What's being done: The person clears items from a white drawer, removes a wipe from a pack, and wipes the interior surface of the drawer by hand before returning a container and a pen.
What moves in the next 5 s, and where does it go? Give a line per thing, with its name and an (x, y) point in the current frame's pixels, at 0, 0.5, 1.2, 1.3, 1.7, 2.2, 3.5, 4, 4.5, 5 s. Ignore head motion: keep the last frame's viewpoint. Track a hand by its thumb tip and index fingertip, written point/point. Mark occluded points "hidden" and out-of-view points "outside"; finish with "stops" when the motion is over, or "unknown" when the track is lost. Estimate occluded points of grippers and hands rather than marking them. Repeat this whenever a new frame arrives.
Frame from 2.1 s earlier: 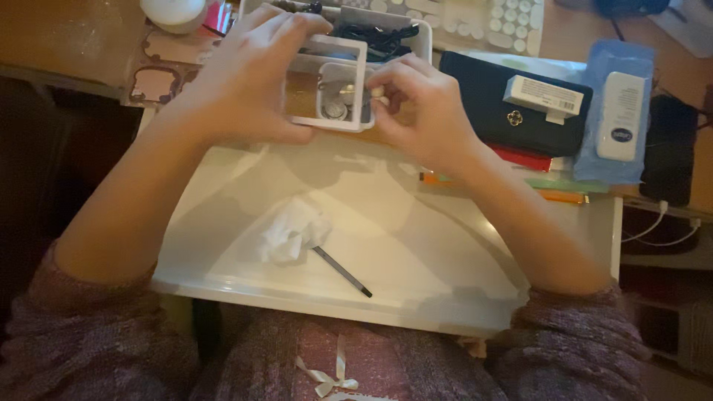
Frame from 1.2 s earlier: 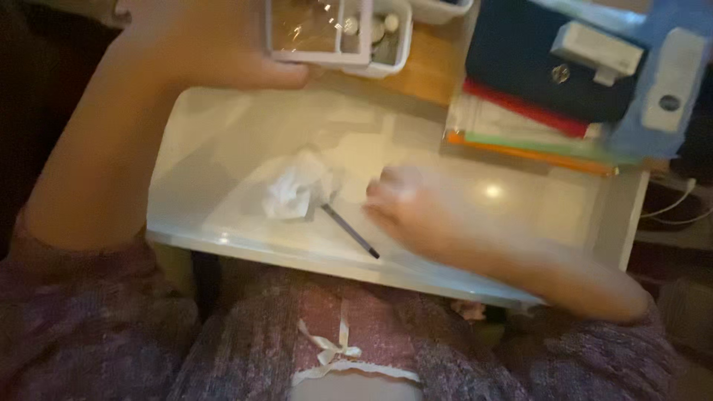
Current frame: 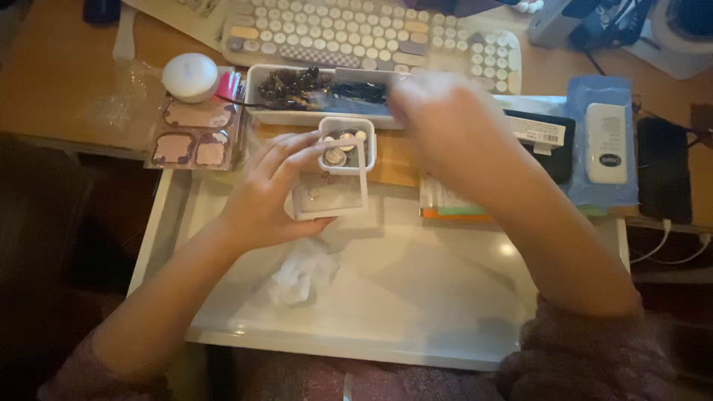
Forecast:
white square frame box with clear film: (330, 178) (327, 179) (327, 179) (328, 181) (341, 143) (327, 149) (343, 171) stops
gray pen with black tip: (379, 108) (350, 67) (362, 87) (362, 87) (362, 87) (362, 87) hidden hidden hidden hidden
white wipe: (303, 273) (303, 273) (303, 273) (303, 273) (303, 273) hidden (396, 274) (422, 286) (418, 328) hidden
left hand: (329, 216)/(325, 144) (328, 215)/(319, 145) (329, 217)/(310, 143) (331, 220)/(306, 143) (325, 212)/(303, 165) (331, 295)/(323, 271) (371, 271)/(369, 262) (400, 288)/(395, 255) (362, 281)/(387, 276) (432, 312)/(447, 256)
right hand: (412, 122)/(408, 113) (379, 67)/(373, 64) (353, 160)/(345, 117) (349, 216)/(326, 149) (364, 185)/(351, 126) (353, 185)/(340, 139) (416, 277)/(409, 277) (456, 268)/(448, 274) (447, 347)/(426, 315) (425, 316)/(425, 260)

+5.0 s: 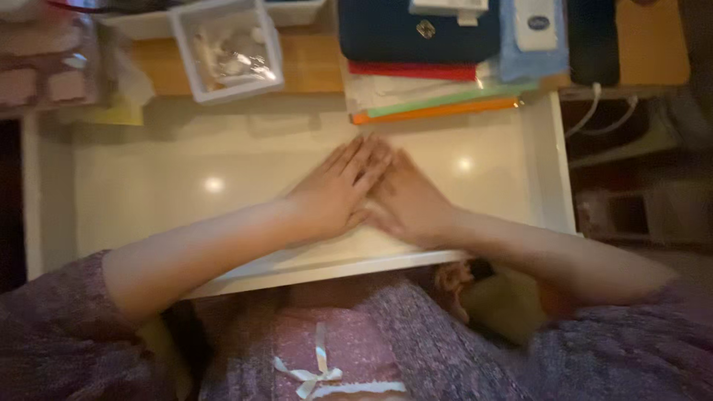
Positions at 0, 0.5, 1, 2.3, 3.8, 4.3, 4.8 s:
white wipe: hidden hidden hidden (213, 151) (142, 206) (166, 196) (188, 187)
left hand: (373, 213)/(379, 151) (377, 221)/(384, 158) (349, 213)/(347, 155) (214, 104)/(155, 57) (280, 203)/(290, 183) (297, 233)/(312, 218) (307, 254)/(319, 237)
right hand: (371, 221)/(360, 163) (458, 162)/(490, 109) (367, 149)/(373, 106) (185, 111)/(160, 114) (123, 212)/(75, 122) (81, 253)/(45, 182) (207, 250)/(173, 235)

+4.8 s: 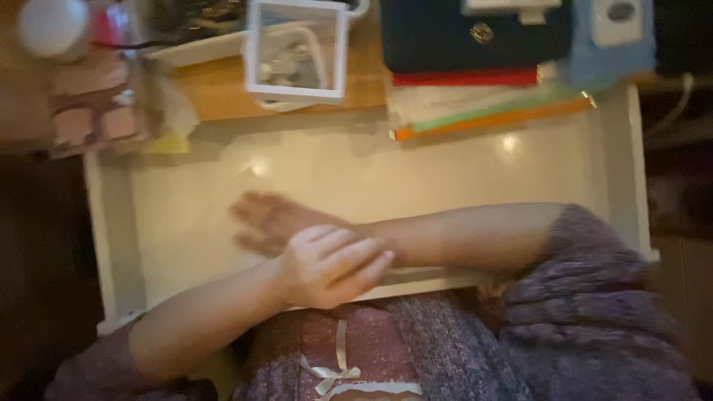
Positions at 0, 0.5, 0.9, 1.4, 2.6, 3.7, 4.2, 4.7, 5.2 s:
white wipe: (247, 189) hidden hidden hidden hidden (464, 236) (386, 203) (463, 189) (409, 192)
left hand: (372, 274)/(388, 260) (378, 237)/(381, 231) (377, 230)/(381, 213) (372, 226)/(378, 205) (378, 229)/(387, 209) (376, 231)/(384, 213) (370, 249)/(378, 248) (367, 234)/(376, 225) (367, 201)/(361, 161)
right hand: (263, 250)/(233, 235) (446, 250)/(455, 167) (497, 236)/(536, 154) (570, 193)/(602, 150) (538, 190)/(552, 156) (491, 262)/(472, 237) (408, 217)/(393, 197) (475, 192)/(470, 176) (422, 181)/(396, 161)

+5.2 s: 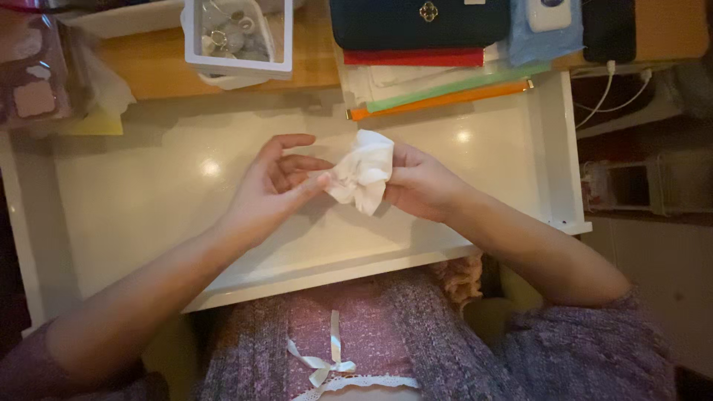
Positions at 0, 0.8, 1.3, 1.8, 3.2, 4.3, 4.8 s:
white wipe: (362, 173) (449, 152) (349, 178) (313, 208) hidden hidden hidden
left hand: (321, 183)/(314, 144) (316, 189)/(310, 151) (303, 179)/(290, 138) (295, 175)/(280, 137) (236, 148)/(203, 120) (231, 157)/(198, 123) (26, 109)/outside
right hand: (374, 161)/(349, 145) (452, 170)/(466, 132) (343, 204)/(335, 136) (344, 246)/(301, 230) (204, 301)/(174, 288) (388, 256)/(377, 256) (152, 282)/(117, 285)

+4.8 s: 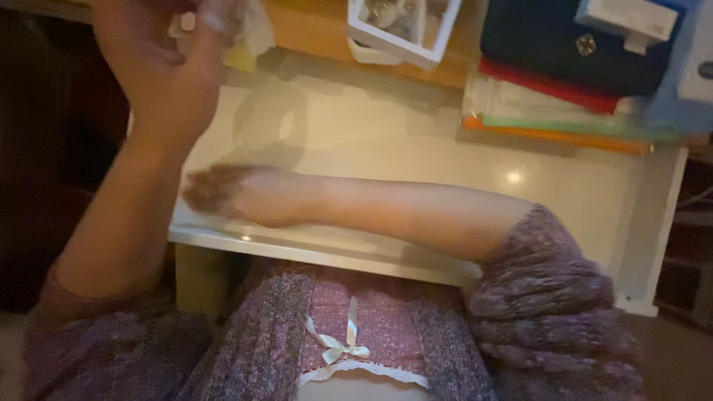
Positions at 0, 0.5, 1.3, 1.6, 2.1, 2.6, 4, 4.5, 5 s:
white wipe: hidden hidden hidden hidden (467, 238) (420, 152) (433, 143) (427, 165) (416, 135)
left hand: (216, 14)/outside (228, 20)/(199, 1) (359, 188)/(388, 156) (366, 213)/(399, 176) (368, 221)/(399, 186) (357, 135)/(372, 113) (382, 136)/(391, 120) (367, 170)/(413, 148) (383, 149)/(396, 101)
right hand: (228, 212)/(197, 205) (202, 71)/(185, 55) (566, 163)/(585, 139) (572, 223)/(594, 179) (488, 258)/(467, 227) (433, 166)/(419, 145) (516, 136)/(501, 120) (465, 178)/(456, 119) (450, 178)/(467, 137)

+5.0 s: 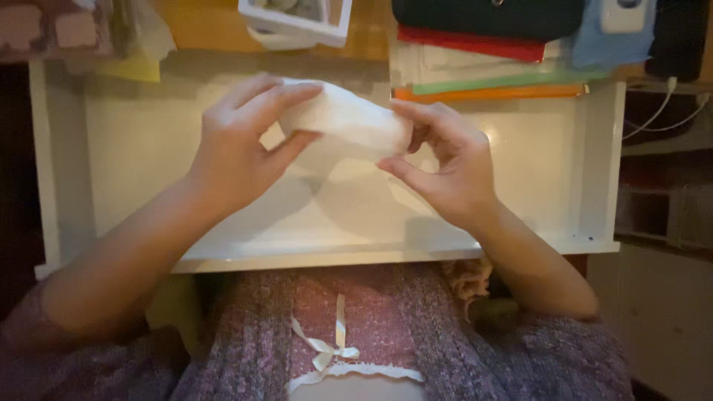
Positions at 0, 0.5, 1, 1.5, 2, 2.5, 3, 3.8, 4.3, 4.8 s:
white wipe: (343, 120) (382, 209) (307, 198) (399, 202) (406, 146) (386, 189) (319, 199) (222, 213) (295, 183) (384, 146)
left hand: (314, 140)/(313, 89) (312, 135)/(307, 113) (306, 119)/(305, 95) (295, 113)/(292, 92) (303, 125)/(305, 103) (304, 127)/(307, 103) (305, 128)/(306, 105) (258, 89)/(250, 74) (245, 73)/(232, 55) (318, 142)/(323, 127)
right hand: (387, 158)/(395, 114) (410, 241)/(393, 206) (341, 214)/(303, 196) (405, 200)/(389, 188) (425, 153)/(421, 142) (388, 198)/(369, 169) (374, 236)/(342, 220) (246, 212)/(213, 200) (292, 251)/(274, 244) (388, 147)/(374, 137)

